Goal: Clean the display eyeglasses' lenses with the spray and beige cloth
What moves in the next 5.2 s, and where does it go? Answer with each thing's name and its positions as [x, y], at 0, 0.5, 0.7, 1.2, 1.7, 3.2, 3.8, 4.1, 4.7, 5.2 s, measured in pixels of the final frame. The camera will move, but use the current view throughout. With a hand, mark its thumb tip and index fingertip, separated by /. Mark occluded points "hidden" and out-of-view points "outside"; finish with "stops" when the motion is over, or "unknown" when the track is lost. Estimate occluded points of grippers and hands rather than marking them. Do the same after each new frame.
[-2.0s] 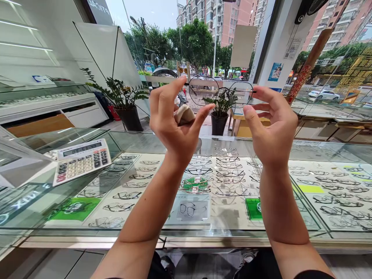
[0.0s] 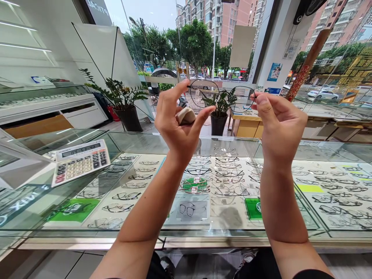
black thin-rimmed eyeglasses: [222, 94] [223, 95] [223, 94] [222, 95] [222, 96] [234, 101] [238, 91] [226, 123] [233, 204] [231, 203]
beige cleaning cloth: [186, 116] [185, 115] [187, 116] [185, 117] [186, 117] [205, 158] [196, 152] [173, 139] [180, 116] [186, 119]
left hand: [213, 113]/[188, 85] [212, 112]/[187, 85] [213, 114]/[189, 86] [213, 111]/[190, 84] [209, 113]/[190, 88] [216, 99]/[218, 104] [216, 104]/[217, 118] [193, 99]/[190, 108] [207, 112]/[201, 118] [212, 116]/[207, 122]
right hand: [260, 98]/[254, 95] [259, 96]/[254, 96] [260, 94]/[252, 97] [258, 95]/[252, 98] [258, 96]/[249, 99] [231, 114]/[228, 107] [237, 116]/[233, 116] [231, 140]/[234, 141] [240, 207]/[240, 213] [238, 207]/[239, 211]

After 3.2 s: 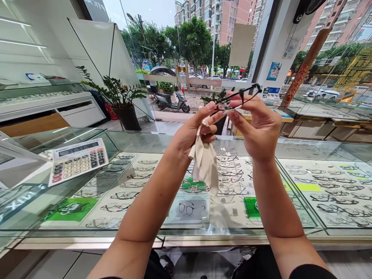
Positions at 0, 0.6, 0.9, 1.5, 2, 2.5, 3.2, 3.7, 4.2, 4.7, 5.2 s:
black thin-rimmed eyeglasses: [234, 100] [239, 90] [226, 122] [232, 203] [230, 202] [229, 199] [230, 200] [230, 200] [230, 200] [228, 194] [232, 194]
beige cleaning cloth: [205, 157] [196, 151] [172, 138] [180, 115] [186, 118] [186, 120] [178, 120] [175, 122] [175, 118] [175, 119] [173, 122]
left hand: [215, 98]/[218, 102] [216, 103]/[217, 117] [192, 97]/[190, 107] [207, 110]/[201, 117] [212, 115]/[207, 121] [209, 112]/[204, 124] [206, 113]/[201, 127] [212, 114]/[199, 127] [202, 115]/[197, 123] [201, 117]/[197, 122] [204, 117]/[196, 128]
right hand: [231, 113]/[228, 106] [237, 115]/[233, 115] [231, 139]/[234, 140] [239, 206]/[239, 212] [237, 206]/[238, 210] [234, 199]/[235, 200] [232, 182]/[234, 189] [231, 181]/[234, 186] [233, 187]/[235, 186] [235, 191]/[236, 196] [237, 179]/[237, 185]

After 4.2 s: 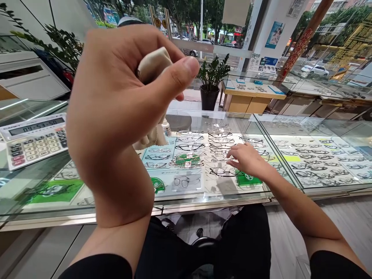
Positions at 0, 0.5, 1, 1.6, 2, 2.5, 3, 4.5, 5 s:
clear-framed eyeglasses: hidden hidden [223, 156] [213, 97] [213, 72] [219, 66] [223, 67] [279, 26] [281, 26]
beige cleaning cloth: [155, 65] [154, 66] [152, 68] [152, 112] [173, 119] [185, 110] [184, 73] [169, 122] [146, 126]
left hand: [196, 62]/[189, 79] [195, 65]/[188, 77] [200, 61]/[187, 84] [199, 69]/[188, 88] [218, 83]/[207, 96] [222, 74]/[210, 82] [205, 66]/[202, 74] [192, 73]/[191, 62] [161, 126]/[158, 116]
right hand: [227, 161]/[228, 160] [229, 164]/[229, 169] [231, 154]/[230, 159] [223, 94]/[219, 94] [228, 86]/[214, 84] [220, 71]/[223, 76] [225, 77]/[226, 83] [284, 34]/[275, 47] [280, 40]/[280, 44]

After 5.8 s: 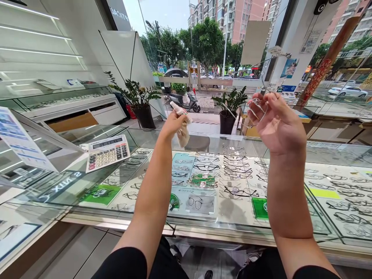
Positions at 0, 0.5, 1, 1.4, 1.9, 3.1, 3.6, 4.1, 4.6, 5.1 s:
clear-framed eyeglasses: [264, 88] [244, 110] [227, 116] [232, 107] [238, 109] [240, 108] [240, 109] [244, 107] [238, 109] [241, 109]
beige cleaning cloth: [183, 134] [203, 148] [204, 145] [204, 145] [207, 150] [191, 147] [192, 146] [182, 141] [176, 159] [209, 137]
small white spray bottle: [179, 113] [198, 105] [205, 114] [212, 118] hidden [196, 135] [196, 137] [197, 140] stops
left hand: [188, 117]/[186, 115] [209, 117]/[203, 114] [202, 97]/[222, 118] [215, 102]/[214, 130] [236, 114]/[218, 136] [199, 134]/[195, 138] [201, 141]/[196, 141] [182, 120]/[183, 126] [180, 138]/[177, 128] [214, 121]/[210, 108]
right hand: [268, 94]/[264, 101] [248, 103]/[248, 108] [224, 117]/[228, 121] [229, 111]/[234, 115] [237, 106]/[239, 109] [241, 100]/[241, 107] [246, 96]/[241, 107] [245, 99]/[246, 106] [241, 103]/[242, 110] [245, 100]/[244, 109]

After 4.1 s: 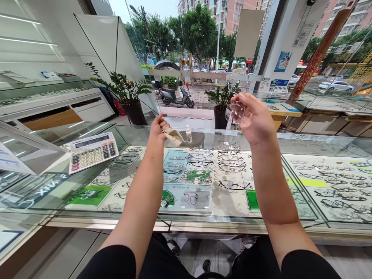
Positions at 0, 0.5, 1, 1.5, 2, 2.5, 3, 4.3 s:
clear-framed eyeglasses: [236, 99] [230, 102] [233, 101] [227, 102] [231, 100] [231, 100] [232, 100] [236, 98]
beige cleaning cloth: [174, 137] [167, 156] [200, 132] [205, 122] [207, 127] [211, 125] [216, 123] [220, 128]
left hand: [173, 115]/[174, 121] [169, 134]/[167, 123] [205, 115]/[201, 101] [208, 107]/[217, 108] [212, 103]/[212, 107] [221, 106]/[212, 107] [217, 103]/[210, 108] [216, 114]/[209, 111]
right hand: [237, 90]/[238, 99] [232, 94]/[234, 103] [236, 91]/[236, 101] [232, 96]/[233, 102] [237, 95]/[236, 99] [231, 97]/[232, 101] stops

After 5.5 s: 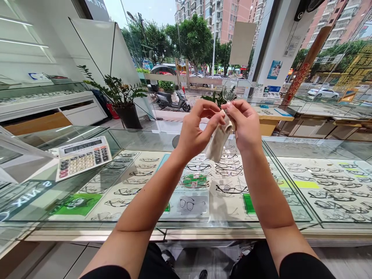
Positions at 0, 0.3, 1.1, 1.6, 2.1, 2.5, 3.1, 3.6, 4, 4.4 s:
clear-framed eyeglasses: [228, 102] [223, 108] [222, 109] [220, 111] [221, 111] [219, 110] [217, 115] [216, 125] [216, 125] [220, 126]
beige cleaning cloth: [218, 139] [214, 141] [213, 138] [211, 136] [212, 130] [212, 135] [199, 131] [203, 129] [207, 130] [210, 130]
left hand: [225, 119]/[220, 115] [232, 125]/[215, 113] [229, 124]/[225, 126] [224, 110]/[220, 118] [226, 117]/[223, 110] [212, 103]/[217, 119] [195, 95]/[199, 114] [202, 96]/[206, 115] [219, 113]/[211, 113] [214, 111]/[211, 116]
right hand: [225, 102]/[228, 107] [222, 103]/[224, 109] [226, 101]/[226, 106] [219, 103]/[218, 109] [224, 100]/[220, 103] [218, 104]/[217, 108] [221, 114]/[222, 119] [214, 122]/[216, 127] [212, 123]/[215, 127] [218, 121]/[218, 125]

